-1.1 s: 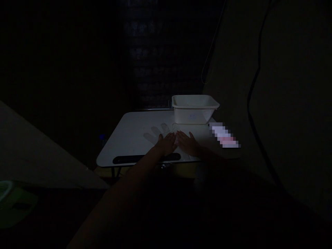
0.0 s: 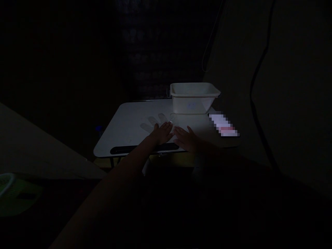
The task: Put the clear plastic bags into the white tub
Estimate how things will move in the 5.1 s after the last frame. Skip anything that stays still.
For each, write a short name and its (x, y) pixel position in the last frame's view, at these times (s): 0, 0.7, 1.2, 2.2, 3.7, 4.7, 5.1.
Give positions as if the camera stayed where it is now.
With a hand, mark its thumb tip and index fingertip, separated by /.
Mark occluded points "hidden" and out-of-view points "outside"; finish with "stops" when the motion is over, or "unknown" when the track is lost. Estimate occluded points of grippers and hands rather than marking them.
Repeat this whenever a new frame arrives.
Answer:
left hand: (174, 134)/(173, 126) (174, 132)/(173, 124) (174, 132)/(172, 125) (168, 128)/(166, 122) (153, 120)/(153, 116) (165, 137)/(163, 127) (173, 131)/(171, 124)
right hand: (174, 141)/(172, 132) (174, 140)/(172, 131) (174, 142)/(173, 132) (173, 137)/(172, 129) (173, 131)/(170, 129) (165, 131)/(162, 124) (172, 131)/(169, 124)

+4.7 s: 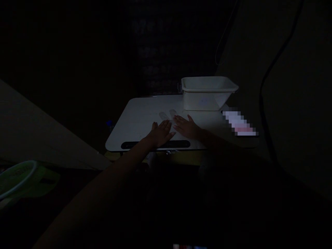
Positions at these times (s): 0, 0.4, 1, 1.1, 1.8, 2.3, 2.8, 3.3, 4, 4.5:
left hand: (174, 133)/(172, 124) (183, 127)/(181, 120) (187, 127)/(184, 121) (189, 127)/(185, 121) (189, 126)/(186, 121) (188, 123)/(186, 120) (188, 124)/(186, 122) (188, 125)/(186, 123) (181, 128)/(179, 119) (170, 152)/(177, 139)
right hand: (174, 127)/(172, 120) (182, 127)/(179, 121) (184, 126)/(181, 120) (186, 127)/(183, 120) (186, 131)/(183, 124) (184, 133)/(181, 125) (183, 135)/(181, 126) (182, 138)/(181, 128) (189, 131)/(185, 123) (194, 130)/(189, 122)

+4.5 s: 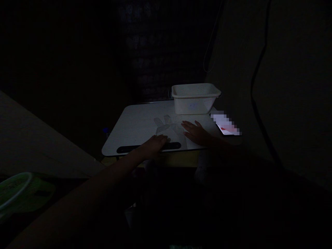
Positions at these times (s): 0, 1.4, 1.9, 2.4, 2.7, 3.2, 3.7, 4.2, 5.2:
clear plastic glove-shaped bag: (173, 132) (177, 125) (177, 125) (177, 125) (179, 125) (181, 125) (181, 127) stops
left hand: (163, 155)/(170, 143) (168, 128)/(168, 131) (167, 130)/(168, 128) (168, 131)/(169, 130) (168, 131)/(169, 131) (170, 130)/(169, 129) (179, 128)/(179, 124) (176, 129)/(173, 123) (183, 129)/(177, 122)
right hand: (185, 133)/(180, 126) (189, 126)/(186, 124) (191, 125)/(189, 121) (187, 121)/(186, 117) (191, 123)/(189, 118) (194, 125)/(191, 121) (186, 124)/(183, 119) (185, 130)/(186, 123) (182, 128)/(181, 123)

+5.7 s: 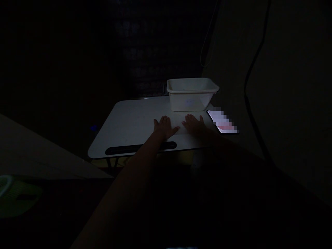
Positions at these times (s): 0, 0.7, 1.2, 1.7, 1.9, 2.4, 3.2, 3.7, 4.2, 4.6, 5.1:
right hand: (183, 123)/(184, 119) (177, 126)/(177, 121) (182, 126)/(181, 120) (183, 122)/(181, 117) (178, 124)/(177, 119) (178, 126)/(178, 119) (183, 126)/(182, 121) (179, 123)/(178, 118) (177, 125)/(177, 119) (181, 125)/(180, 121) (180, 125)/(180, 119)

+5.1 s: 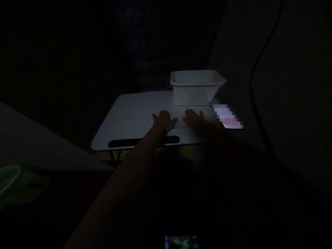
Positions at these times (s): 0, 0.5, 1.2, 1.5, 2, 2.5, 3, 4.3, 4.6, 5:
left hand: (177, 118)/(168, 112) (181, 120)/(175, 113) (180, 121)/(172, 112) (179, 121)/(172, 112) (178, 117)/(170, 112) (177, 117)/(173, 110) (179, 120)/(172, 113) (176, 117)/(168, 111) (178, 118)/(173, 112) (177, 119)/(170, 112)
right hand: (183, 119)/(183, 113) (183, 119)/(183, 113) (178, 115)/(178, 109) (178, 119)/(177, 114) (183, 119)/(182, 114) (181, 116)/(179, 112) (182, 120)/(180, 115) (185, 117)/(184, 112) (180, 118)/(179, 112) (182, 119)/(182, 113)

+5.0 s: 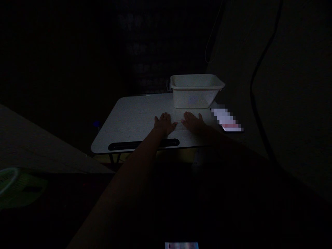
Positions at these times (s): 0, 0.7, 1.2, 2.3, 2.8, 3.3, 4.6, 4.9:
clear plastic glove-shaped bag: (179, 122) (179, 123) (180, 122) (181, 120) (183, 112) (179, 120) (179, 116) (178, 121)
left hand: (177, 122)/(170, 115) (179, 122)/(173, 116) (176, 123)/(173, 114) (187, 130)/(185, 127) (170, 105)/(173, 107) unknown
right hand: (182, 122)/(182, 116) (180, 121)/(180, 116) (188, 122)/(184, 119) (188, 117)/(185, 114) (200, 101)/(182, 111) (190, 112)/(185, 113) (190, 117)/(188, 117) (190, 118)/(189, 118)

